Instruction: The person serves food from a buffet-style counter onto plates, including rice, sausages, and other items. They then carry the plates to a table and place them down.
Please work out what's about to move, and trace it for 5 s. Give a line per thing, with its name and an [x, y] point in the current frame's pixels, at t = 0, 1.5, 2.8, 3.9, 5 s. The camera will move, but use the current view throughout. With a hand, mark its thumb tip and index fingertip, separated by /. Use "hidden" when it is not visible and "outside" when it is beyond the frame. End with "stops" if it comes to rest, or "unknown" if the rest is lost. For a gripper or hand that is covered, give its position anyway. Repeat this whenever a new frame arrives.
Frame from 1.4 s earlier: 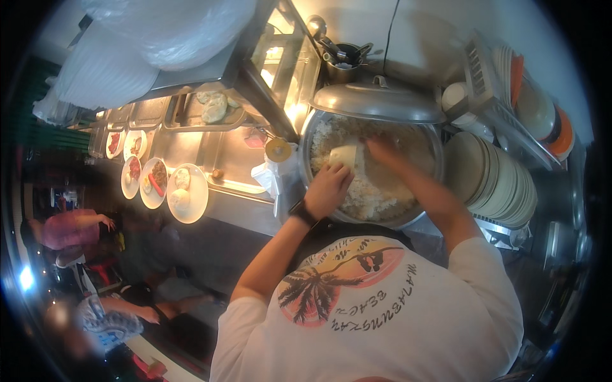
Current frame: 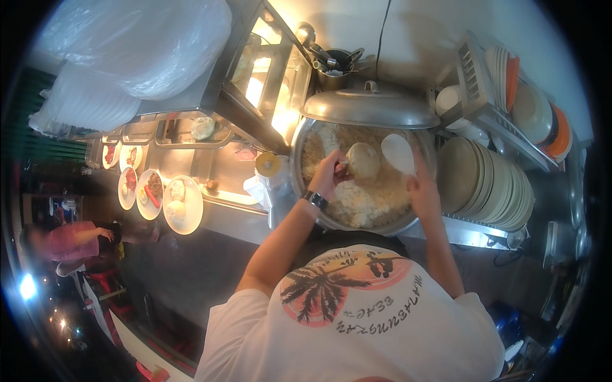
cream rice-molding cup: [361, 160] [160, 207] [267, 211] [367, 174] [360, 150]
white rice paddle: [399, 156] [384, 156] hidden hidden [360, 162]
left hand: [342, 153]/[341, 162] [151, 218]/[151, 220] [254, 221]/[260, 223] [372, 163]/[368, 170] [342, 153]/[341, 160]
right hand: [410, 178]/[415, 153] [398, 152]/[397, 163] [378, 133]/[379, 126] [395, 181]/[394, 178] [369, 179]/[367, 162]

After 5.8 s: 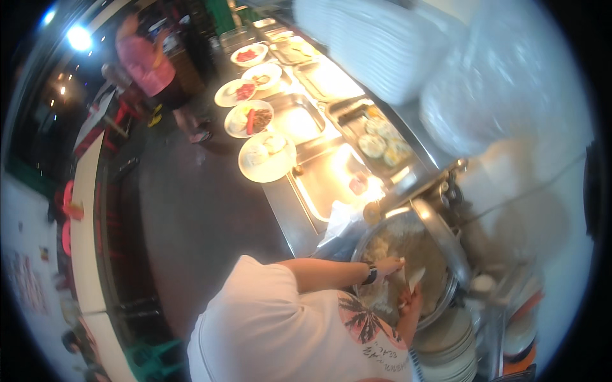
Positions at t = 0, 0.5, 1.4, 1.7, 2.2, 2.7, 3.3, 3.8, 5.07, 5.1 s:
cream rice-molding cup: [398, 270] [284, 151] [227, 97] [243, 104] [394, 257] [407, 267] hidden hidden hidden hidden
white rice paddle: [416, 280] [423, 268] [403, 282] [397, 287] [387, 285] [387, 285] hidden hidden hidden hidden
large metal pot lid: [442, 239] [442, 239] [442, 239] [442, 239] [442, 239] [435, 236] [419, 263] [408, 264] stops
left hand: [404, 263]/[400, 271] [261, 144]/[263, 145] [233, 103]/[235, 102] [243, 111]/[241, 113] [380, 280]/[387, 273] [380, 292]/[394, 287] [338, 275]/[342, 263] [350, 279]/[352, 254] [287, 278]/[284, 273] [286, 279]/[283, 274]
right hand: [418, 284]/[413, 284] [421, 281]/[419, 283] [414, 287]/[414, 292] [409, 295]/[420, 289] [470, 241]/[470, 243] [448, 229]/[448, 224] [424, 271]/[431, 261] [419, 271]/[422, 265] [428, 269]/[443, 264] [428, 268]/[444, 265]

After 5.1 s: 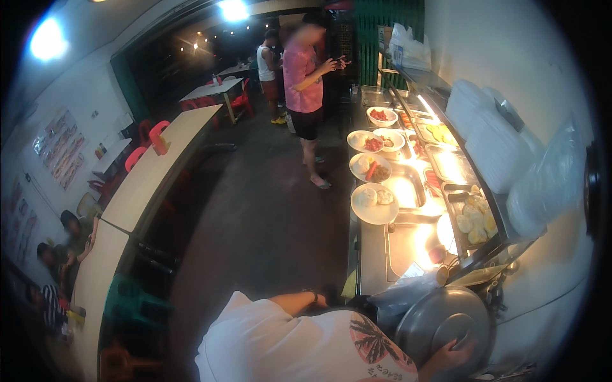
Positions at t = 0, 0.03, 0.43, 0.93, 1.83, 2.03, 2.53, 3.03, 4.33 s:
left hand: [329, 312]/[327, 307] [328, 312]/[326, 307] [316, 302]/[314, 298] [257, 289]/[259, 287] [222, 179]/[224, 181] [220, 177]/[222, 180] [237, 123]/[238, 125] [236, 120]/[237, 123] [261, 114]/[260, 115]
right hand: [460, 342]/[475, 340] [461, 342]/[475, 341] [456, 335]/[468, 334] [300, 269]/[304, 263] [266, 143]/[267, 144] [256, 141]/[257, 142] [283, 130]/[286, 132] [273, 99]/[273, 99] [246, 96]/[248, 98]

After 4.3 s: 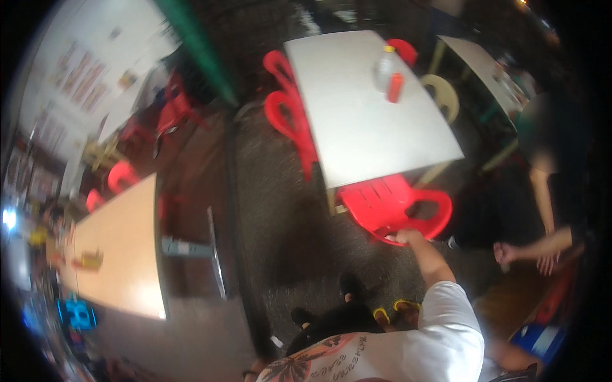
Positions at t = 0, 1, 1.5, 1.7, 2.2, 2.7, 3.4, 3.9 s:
red plastic chair: [392, 208] [319, 324] [182, 380] outside [135, 359] [98, 329] [82, 303] [88, 303]
left hand: [275, 354]/[275, 350] [275, 379]/[276, 376] outside outside/[220, 380] [176, 361]/[175, 359] [118, 327]/[119, 329] [105, 305]/[104, 303] [106, 308]/[110, 308]
right hand: [388, 237]/[397, 237] [331, 320]/[332, 330] [207, 374]/[215, 380] [174, 367]/[184, 373] [161, 369]/[161, 367] [140, 310]/[143, 310] [159, 336]/[162, 334] [168, 342]/[174, 341]

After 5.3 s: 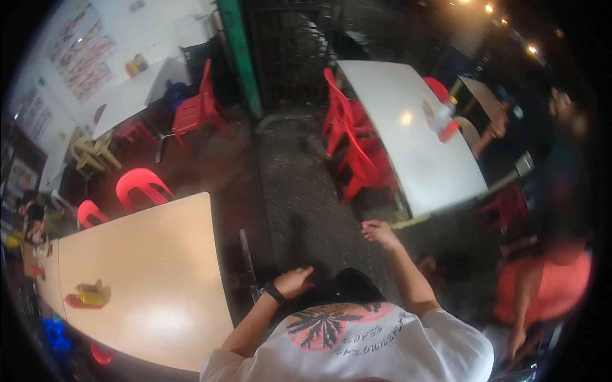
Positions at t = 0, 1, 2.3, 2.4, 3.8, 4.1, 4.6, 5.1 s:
red plastic chair: [368, 167] [350, 145] outside outside [137, 375] hidden hidden hidden
left hand: [312, 285]/[310, 267] [358, 272]/[346, 276] [393, 327]/[392, 325] [389, 332]/[389, 330] outside outside unknown
right hand: [366, 229]/[364, 225] [342, 181]/[347, 189] outside outside outside outside outside unknown

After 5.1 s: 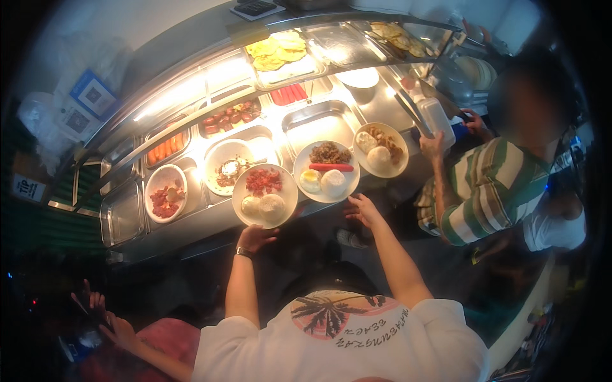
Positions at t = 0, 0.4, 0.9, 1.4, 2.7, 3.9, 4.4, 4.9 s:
plate with brown meat, egg and rice: [381, 150] [381, 150] [381, 150] [381, 150] [383, 151] [510, 281] [521, 306] [516, 305]
plate with sausage, minced meat, egg and rice: [326, 171] [329, 173] [320, 188] [333, 172] [341, 185] [517, 258] [536, 278] [536, 282]
plate with red meat, egg and rice: [265, 196] [264, 205] [262, 162] [300, 130] [330, 126] [528, 231] [544, 263] [543, 272]
left hand: [259, 226]/[270, 221] [273, 243]/[274, 231] [283, 204]/[284, 195] [298, 173]/[304, 176] [313, 163]/[315, 166] [508, 237]/[507, 235] [529, 264]/[527, 264] [528, 271]/[526, 272]
right hand: [351, 198]/[348, 197] [348, 199]/[342, 194] [340, 222]/[334, 214] [337, 217]/[335, 211] [383, 180]/[380, 178] [487, 291]/[485, 290] [502, 312]/[500, 312] [498, 307]/[496, 307]

